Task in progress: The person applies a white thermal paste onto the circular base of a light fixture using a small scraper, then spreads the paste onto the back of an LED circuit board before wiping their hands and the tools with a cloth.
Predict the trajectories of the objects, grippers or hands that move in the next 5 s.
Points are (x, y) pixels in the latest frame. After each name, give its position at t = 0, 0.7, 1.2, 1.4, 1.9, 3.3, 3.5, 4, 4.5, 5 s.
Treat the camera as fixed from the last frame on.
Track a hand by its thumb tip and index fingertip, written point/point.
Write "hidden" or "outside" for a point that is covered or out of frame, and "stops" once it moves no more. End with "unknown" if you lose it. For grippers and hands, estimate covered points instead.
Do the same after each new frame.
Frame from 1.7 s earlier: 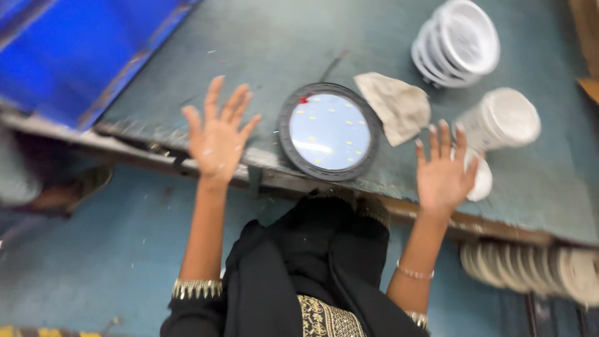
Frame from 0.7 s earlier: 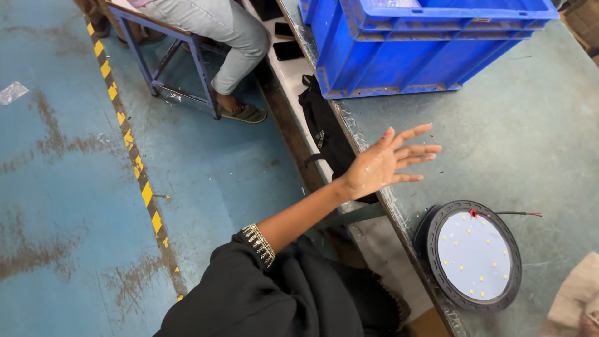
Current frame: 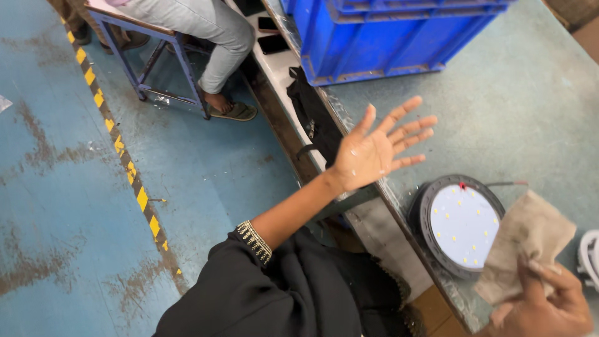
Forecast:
beige wiping cloth: (524, 245) (457, 188) (448, 210) (454, 209) (439, 218) (468, 216) (420, 197) (373, 190) (455, 167) (439, 181)
left hand: (368, 105)/(418, 99) (373, 118)/(434, 119) (386, 157)/(450, 152) (388, 160)/(453, 161) (383, 151)/(448, 140) (381, 134)/(428, 118) (392, 141)/(436, 134) (396, 141)/(443, 156) (411, 185)/(445, 213) (408, 230)/(420, 219)
right hand: (520, 261)/(529, 267) (458, 213)/(477, 201) (463, 208)/(450, 213) (470, 208)/(457, 210) (457, 215)/(446, 214) (481, 221)/(469, 207) (409, 214)/(422, 205) (364, 222)/(371, 205) (470, 185)/(450, 168) (460, 205)/(438, 185)

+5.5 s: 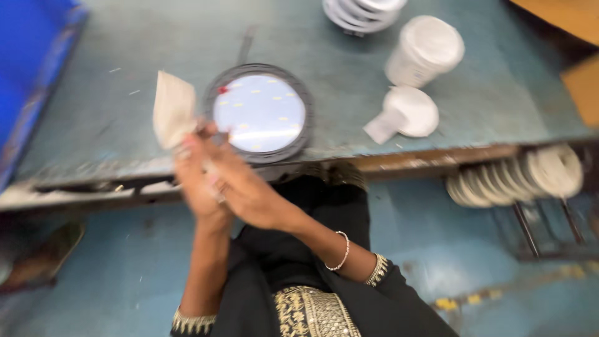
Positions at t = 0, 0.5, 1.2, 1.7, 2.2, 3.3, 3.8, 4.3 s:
beige wiping cloth: (178, 117) (294, 134) (332, 145) (343, 131) (351, 120) (340, 121) stops
small flat metal scraper: (385, 125) (385, 125) (385, 125) (385, 125) (376, 98) (351, 85) (352, 86) (360, 87)
round white tub lid: (412, 111) (412, 111) (412, 111) (412, 111) (412, 111) (412, 115) (444, 47) (502, 5)
left hand: (184, 139)/(195, 131) (280, 137)/(301, 128) (336, 139)/(344, 119) (386, 144)/(366, 127) (372, 120)/(361, 117) (351, 107)/(356, 104) (351, 108)/(357, 104) (358, 114)/(360, 108)
right hand: (216, 178)/(201, 147) (309, 161)/(309, 159) (435, 130)/(432, 125) (436, 152)/(433, 147) (434, 115)/(432, 110) (414, 81)/(412, 82) (495, 15)/(496, 19) outside

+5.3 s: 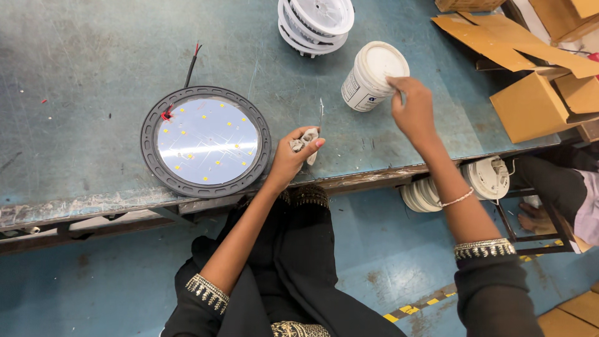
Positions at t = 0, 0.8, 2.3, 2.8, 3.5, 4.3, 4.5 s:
beige wiping cloth: (305, 144) (302, 149) (317, 136) (316, 166) (326, 194) (313, 194) (310, 194)
small flat metal scraper: (322, 114) (312, 113) (391, 84) stops
left hand: (320, 142)/(320, 133) (309, 136)/(317, 127) (307, 134)/(316, 120) (298, 130)/(302, 155) (297, 146)/(312, 172) (297, 136)/(315, 157) (289, 127)/(299, 158)
right hand: (397, 91)/(388, 79) (325, 131)/(319, 131) (327, 149)/(331, 127) (310, 177)/(307, 165) (307, 178)/(339, 146) (317, 199)/(312, 164) (337, 202)/(312, 177)

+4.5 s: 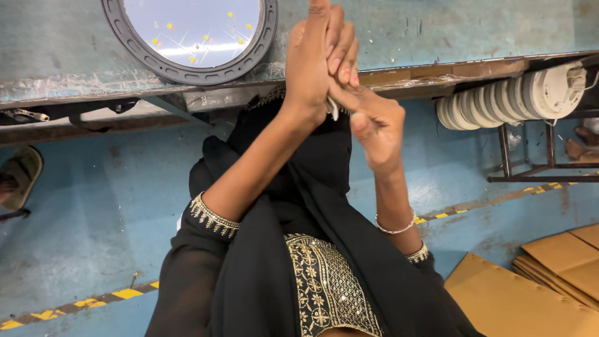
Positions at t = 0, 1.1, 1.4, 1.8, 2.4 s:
beige wiping cloth: (332, 108) (347, 60) (371, 79) (366, 71) (412, 126)
left hand: outside/(323, 54) (323, 34)/(343, 73) (356, 85)/(366, 89) (356, 73)/(365, 105) (317, 54)/(388, 47)
right hand: (368, 121)/(338, 86) (439, 87)/(378, 45) (475, 104)/(433, 42) (424, 124)/(398, 58) (442, 126)/(427, 120)

